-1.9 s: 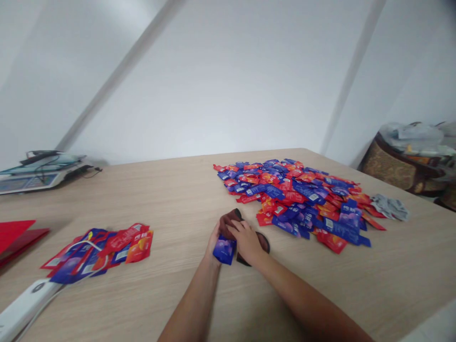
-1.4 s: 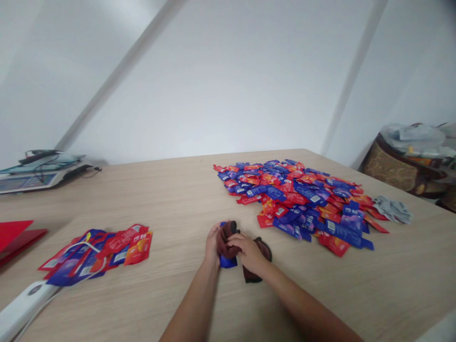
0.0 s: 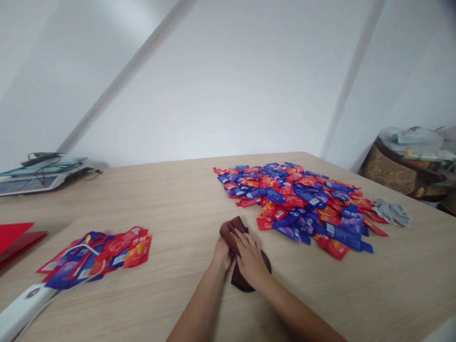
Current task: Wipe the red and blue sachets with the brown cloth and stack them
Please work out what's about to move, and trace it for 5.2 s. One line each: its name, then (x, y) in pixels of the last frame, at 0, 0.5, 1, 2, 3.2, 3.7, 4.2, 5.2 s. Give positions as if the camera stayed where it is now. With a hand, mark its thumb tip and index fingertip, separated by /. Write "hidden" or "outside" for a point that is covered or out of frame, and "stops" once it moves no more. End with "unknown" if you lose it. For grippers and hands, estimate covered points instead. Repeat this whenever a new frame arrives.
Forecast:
brown cloth: (241, 250) (252, 250) (254, 247) hidden (247, 244) (248, 246) (248, 232) (255, 251)
blue sachet: (233, 248) (233, 245) (223, 241) (147, 251) stops
red sachet: hidden hidden hidden hidden (227, 226) (234, 235) (242, 245) (235, 248)
left hand: (236, 233)/(239, 230) (230, 235)/(231, 230) (219, 230)/(218, 222) (188, 235)/(189, 223) (224, 233)/(226, 225) (234, 224)/(242, 223) (240, 245)/(240, 230) (231, 237)/(233, 233)
right hand: (241, 254)/(231, 234) (255, 247)/(242, 227) (259, 246)/(245, 231) unknown

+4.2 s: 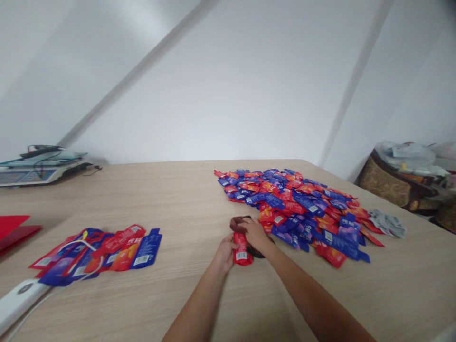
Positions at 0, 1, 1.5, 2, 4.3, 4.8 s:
brown cloth: (248, 236) (255, 255) (246, 282) (230, 264) (231, 251) (255, 252)
red sachet: (242, 249) (234, 252) (230, 242) (233, 232) (224, 256) (237, 252)
left hand: (240, 248)/(240, 234) (232, 240)/(233, 236) (227, 238)/(227, 234) (221, 235)/(226, 230) (221, 234)/(229, 231) (234, 243)/(228, 229)
right hand: (246, 230)/(237, 226) (248, 244)/(236, 242) (250, 270)/(239, 277) (234, 269)/(216, 252) (234, 253)/(222, 235) (257, 246)/(248, 229)

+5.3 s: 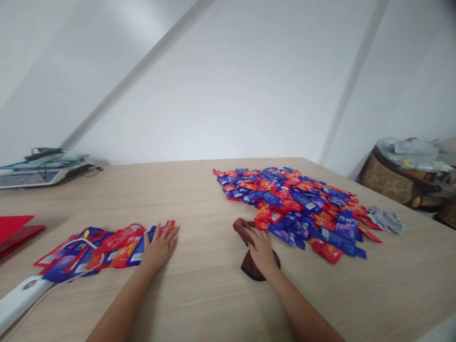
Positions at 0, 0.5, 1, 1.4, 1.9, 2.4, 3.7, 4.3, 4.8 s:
brown cloth: (252, 250) (254, 245) (263, 231) (268, 229) (240, 253) (247, 235) (244, 270) (243, 281) (232, 251)
red sachet: (168, 231) (144, 242) stops
blue sachet: hidden hidden hidden (246, 219) (239, 229) (231, 240) hidden (226, 234) (226, 225)
left hand: (175, 238)/(179, 227) (175, 233)/(177, 220) (252, 202)/(255, 196) (246, 227)/(250, 218) (232, 241)/(233, 235) (229, 242)/(229, 238) unknown
right hand: (253, 242)/(244, 228) (256, 232)/(253, 221) (267, 222)/(268, 212) (272, 223)/(274, 214) (232, 253)/(229, 237) (243, 227)/(238, 222) (241, 263)/(229, 263) (237, 271)/(224, 270) (225, 238)/(217, 230)

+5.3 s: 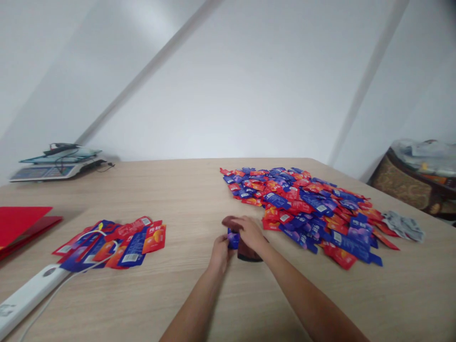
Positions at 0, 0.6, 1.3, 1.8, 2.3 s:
brown cloth: (252, 251) (266, 254) (248, 255) (248, 246) (252, 268)
blue sachet: (233, 238) (238, 231) (237, 240) (236, 246) (224, 231)
left hand: (233, 241)/(234, 234) (234, 238)/(231, 228) (239, 239)/(241, 237) (236, 242)/(237, 234) (221, 232)/(221, 222)

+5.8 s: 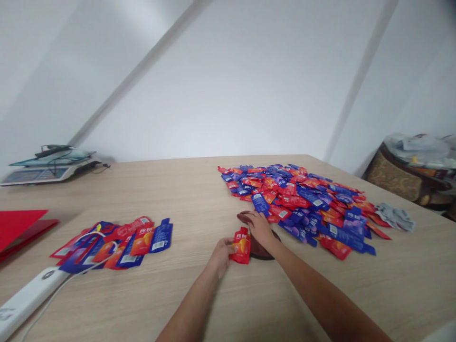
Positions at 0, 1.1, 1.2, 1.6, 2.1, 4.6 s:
brown cloth: hidden (256, 280) (256, 278) (244, 250) (253, 243) (259, 262)
red sachet: (241, 247) (236, 237) (234, 235) (233, 247) (236, 237) (241, 246)
left hand: (237, 252)/(234, 240) (234, 241)/(233, 234) (233, 240)/(231, 233) (232, 241)/(231, 233) (232, 240)/(231, 234) (233, 234)/(229, 230)

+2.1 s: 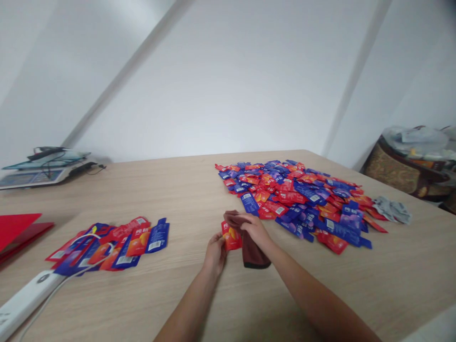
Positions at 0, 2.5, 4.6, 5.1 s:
brown cloth: (249, 240) (255, 259) (247, 241) (250, 244)
red sachet: (232, 236) (237, 244) (228, 241) (214, 232)
right hand: (241, 232)/(229, 223) (248, 247)/(238, 231) (243, 237)/(234, 222) (247, 236)/(241, 223)

